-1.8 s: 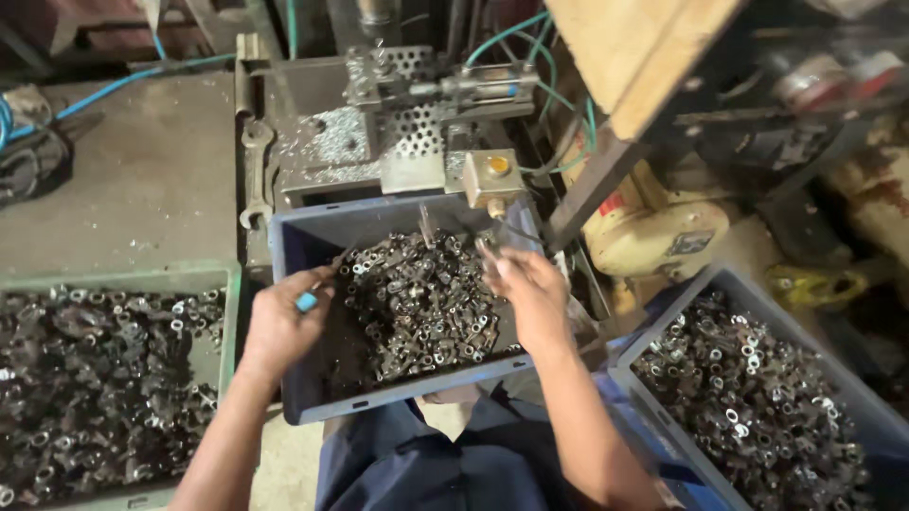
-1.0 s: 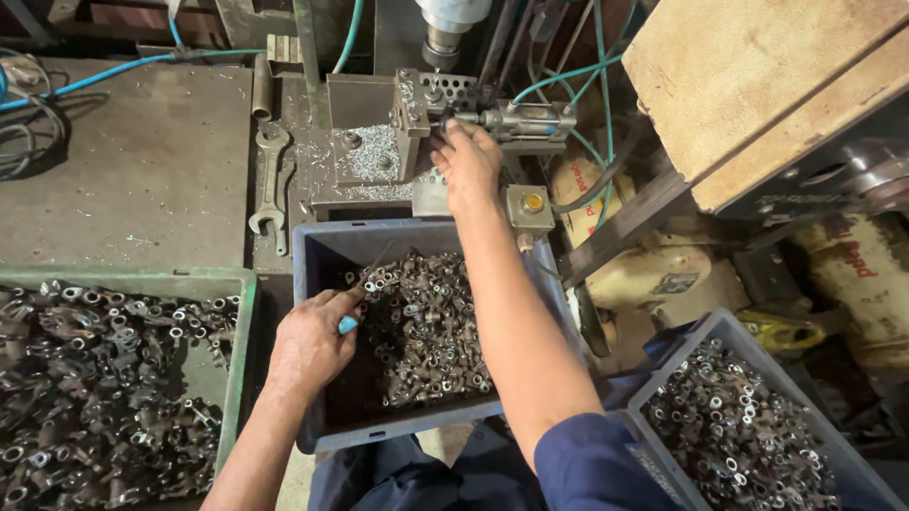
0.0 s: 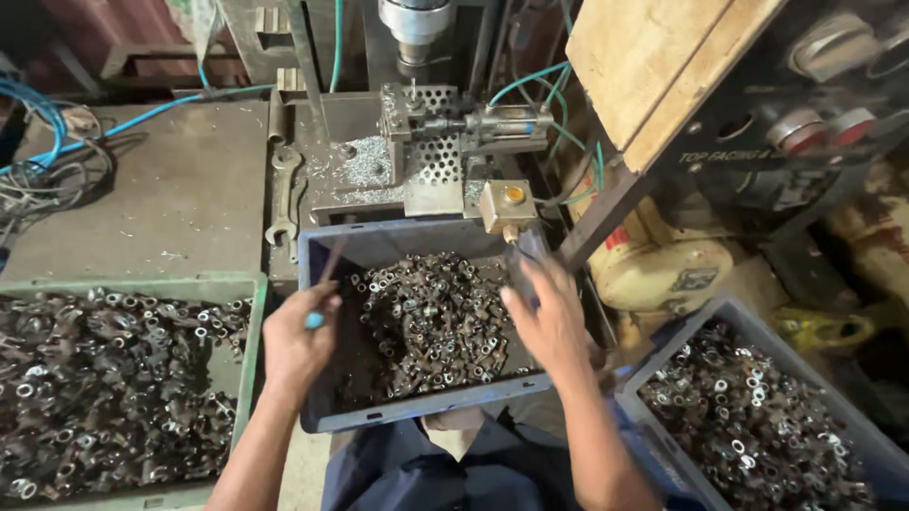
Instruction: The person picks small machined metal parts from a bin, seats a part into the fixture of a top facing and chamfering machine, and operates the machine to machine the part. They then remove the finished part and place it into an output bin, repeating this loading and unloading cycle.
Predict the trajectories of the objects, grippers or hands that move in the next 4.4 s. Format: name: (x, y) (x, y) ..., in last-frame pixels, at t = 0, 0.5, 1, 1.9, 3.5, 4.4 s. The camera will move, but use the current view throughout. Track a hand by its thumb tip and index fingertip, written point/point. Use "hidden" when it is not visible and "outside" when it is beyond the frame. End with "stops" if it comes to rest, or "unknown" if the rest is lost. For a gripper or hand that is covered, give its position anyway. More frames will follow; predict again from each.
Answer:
blue-handled metal rod tool: (324, 284) (67, 349) (84, 349) (367, 368) (358, 354) (398, 144)
small metal rocker arm: hidden hidden hidden (416, 347) hidden (509, 339)
left hand: (332, 302)/(330, 287) (97, 364)/(91, 385) (119, 367)/(105, 373) (378, 335)/(384, 344) (373, 372)/(369, 369) (377, 148)/(372, 146)
right hand: (507, 294)/(525, 263) (511, 337)/(522, 314) (510, 339)/(520, 317) (417, 365)/(417, 322) unknown

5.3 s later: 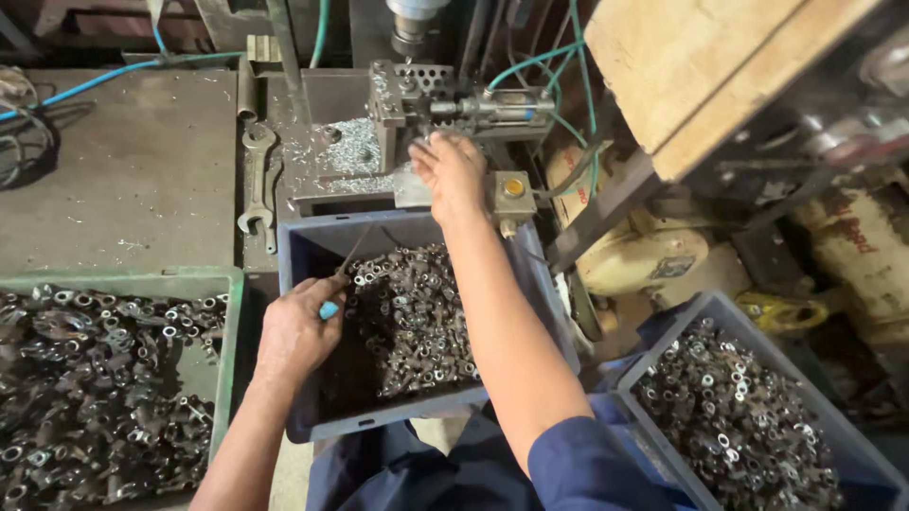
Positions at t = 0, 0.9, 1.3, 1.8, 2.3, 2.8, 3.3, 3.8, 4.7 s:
blue-handled metal rod tool: (339, 278) (340, 278) (331, 270) (74, 346) (80, 365) (75, 392) (59, 392) (392, 323) (347, 347)
small metal rocker arm: (423, 146) (413, 108) stops
small metal rocker arm: hidden hidden hidden hidden hidden hidden hidden (419, 346) (551, 292)
left hand: (339, 298)/(344, 282) (340, 302)/(345, 281) (330, 290)/(332, 272) (95, 380)/(95, 380) (98, 417)/(99, 405) (93, 420)/(78, 395) (99, 402)/(90, 387) (406, 363)/(403, 337) (349, 371)/(339, 348)
right hand: (435, 136)/(436, 135) (460, 190)/(468, 154) (493, 209)/(512, 184) (513, 331)/(529, 308) (510, 332)/(523, 312) (512, 332)/(524, 311) (504, 341)/(513, 317) (432, 352)/(417, 328) (537, 303)/(544, 284)

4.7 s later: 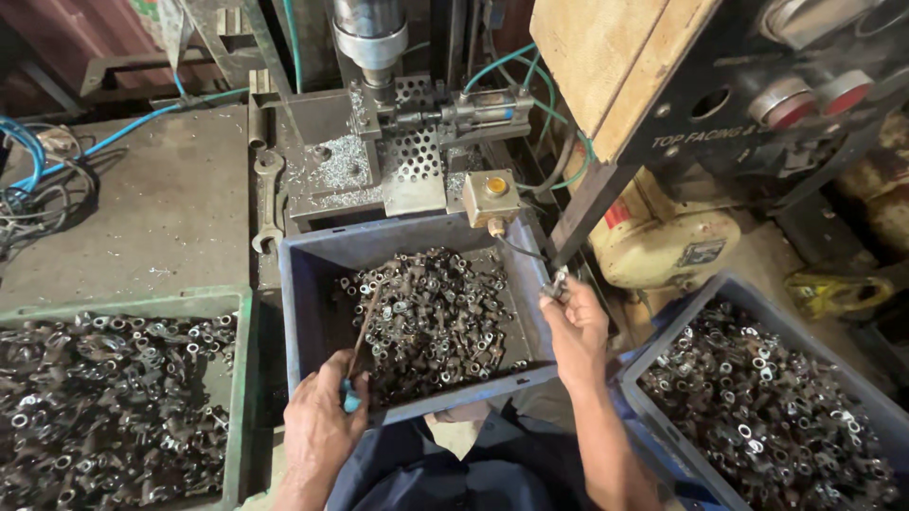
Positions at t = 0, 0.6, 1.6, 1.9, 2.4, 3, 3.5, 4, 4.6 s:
blue-handled metal rod tool: (357, 355) (320, 200) (294, 230) (342, 289) (357, 294) (356, 299) (353, 299) (350, 292) (204, 307)
small metal rocker arm: (554, 287) (538, 294) (534, 294) (518, 282) (409, 150) (405, 130) (389, 120) stops
left hand: (360, 377)/(349, 356) (347, 204)/(332, 193) (322, 238)/(321, 225) (346, 291)/(342, 276) (355, 306)/(355, 279) (354, 310)/(356, 283) (350, 309)/(355, 282) (346, 299)/(346, 281) (221, 324)/(208, 309)
right hand: (544, 299)/(550, 280) (538, 307)/(540, 298) (536, 307)/(538, 296) (538, 288)/(537, 278) (438, 148)/(440, 146) (421, 130)/(425, 123) (498, 208)/(506, 176) (475, 214)/(499, 150) (487, 337)/(491, 310)

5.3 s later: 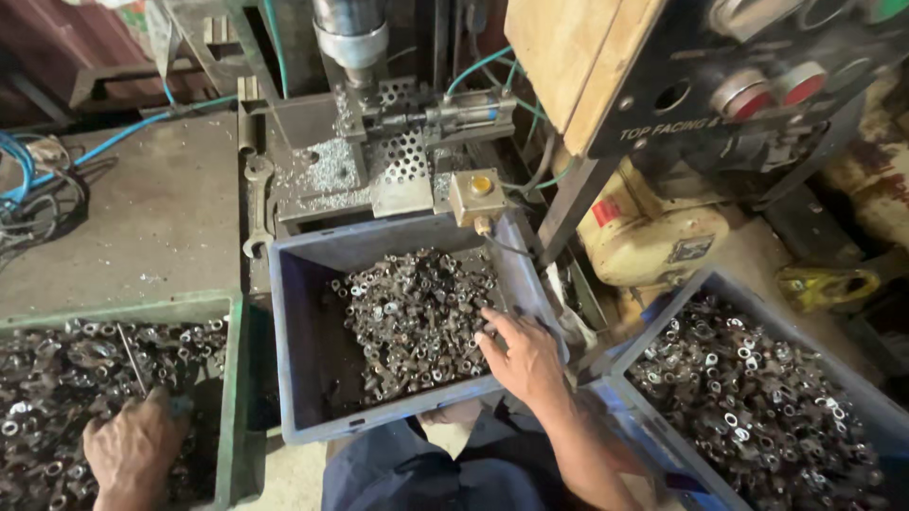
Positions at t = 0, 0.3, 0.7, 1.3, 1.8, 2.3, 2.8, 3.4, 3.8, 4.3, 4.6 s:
blue-handled metal rod tool: (143, 389) (131, 392) (232, 387) (358, 371) (347, 350) (351, 359) (325, 219) (302, 171) (337, 298) (343, 292) (340, 292)
small metal rocker arm: hidden hidden (266, 371) (407, 364) (538, 291) (541, 292) (529, 289) (517, 290) (443, 224) (394, 134) (371, 122)
left hand: (185, 404)/(164, 419) (166, 403)/(151, 420) (240, 383)/(239, 375) (393, 359)/(398, 359) (363, 373)/(362, 358) (354, 372)/(352, 345) (324, 230)/(324, 208) (330, 190)/(335, 177) (338, 301)/(338, 284) stops
right hand: (481, 336)/(485, 310) (483, 334)/(487, 310) (430, 362)/(427, 327) (417, 372)/(412, 347) (542, 304)/(536, 287) (540, 304)/(546, 287) (531, 302)/(535, 284) (528, 304)/(527, 294) (470, 232)/(464, 219) (410, 129)/(411, 126) (430, 201)/(439, 150)

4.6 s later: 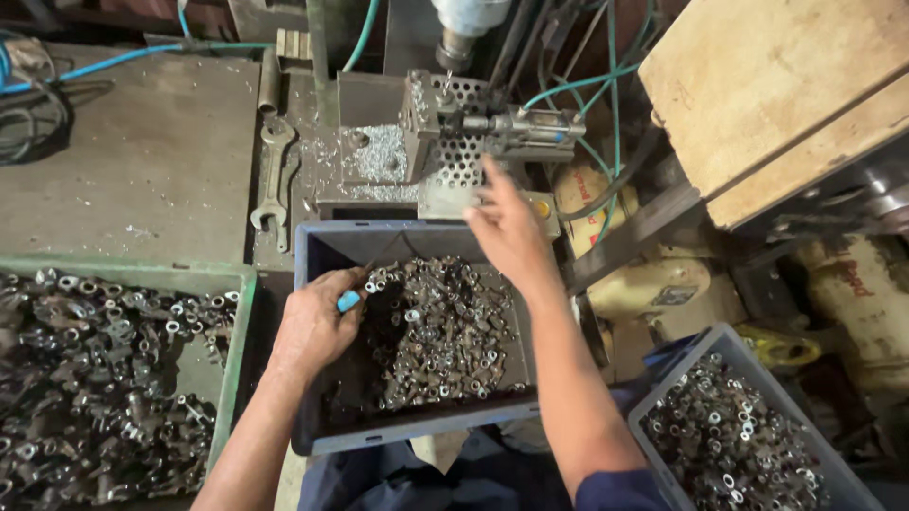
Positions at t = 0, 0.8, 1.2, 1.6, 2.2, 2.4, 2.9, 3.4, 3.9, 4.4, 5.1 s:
blue-handled metal rod tool: (358, 285) (212, 271) (64, 320) (57, 322) (42, 346) (36, 350) (15, 358) (407, 338) (349, 345) (344, 274) (417, 127)
small metal rocker arm: hidden hidden hidden hidden hidden hidden hidden (445, 383) (558, 327) (553, 318) (547, 318)
left hand: (360, 295)/(361, 273) (227, 289)/(221, 272) (80, 362)/(87, 345) (79, 357)/(78, 354) (67, 391)/(58, 389) (48, 392)/(61, 381) (81, 373)/(66, 372) (428, 369)/(421, 358) (358, 367)/(354, 344) (366, 263)/(363, 249) (407, 151)/(403, 136)
right hand: (471, 209)/(489, 158) (515, 314)/(541, 273) (507, 355)/(519, 331) (560, 348)/(576, 311) (522, 347)/(533, 322) (519, 345)/(530, 319) (503, 346)/(508, 318) (432, 390)/(430, 357) (552, 323)/(556, 313) (547, 328)/(550, 318) (540, 330)/(543, 320)

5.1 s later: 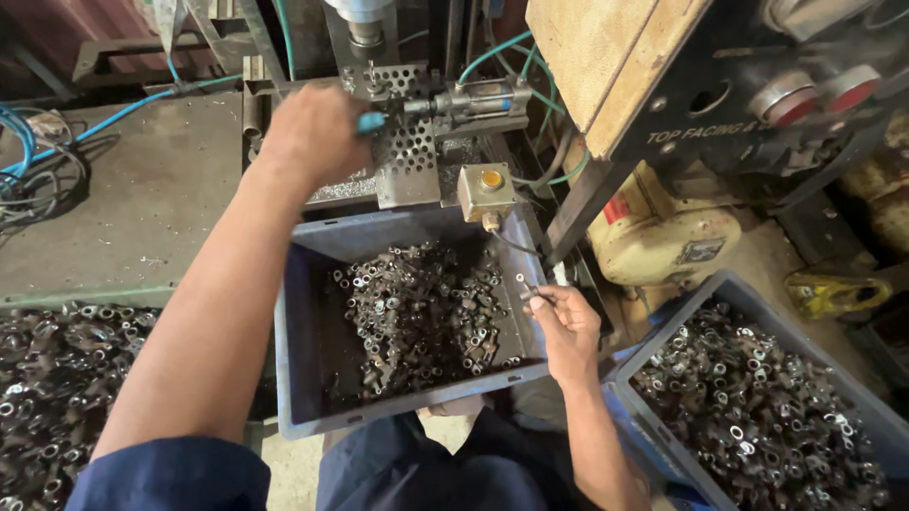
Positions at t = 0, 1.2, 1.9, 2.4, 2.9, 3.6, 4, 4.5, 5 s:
blue-handled metal rod tool: (369, 122) (343, 285) (327, 272) (143, 359) (104, 351) (60, 361) (43, 362) (366, 312) (354, 342)
small metal rocker arm: (530, 288) (407, 117) (385, 106) stops
small metal rocker arm: hidden hidden hidden hidden hidden hidden hidden (393, 332) (539, 289)
left hand: (363, 147)/(358, 133) (344, 296)/(343, 277) (330, 284)/(326, 265) (140, 368)/(140, 353) (131, 386)/(127, 385) (103, 381)/(92, 380) (84, 373)/(68, 368) (368, 374)/(370, 339) (360, 383)/(366, 348)
right hand: (535, 303)/(538, 292) (422, 112)/(421, 112) (484, 195)/(492, 165) (524, 315)/(543, 282) (515, 322)/(526, 298) (514, 322)/(523, 299) (514, 322)/(523, 299) (420, 334)/(404, 320) (529, 300)/(533, 285)

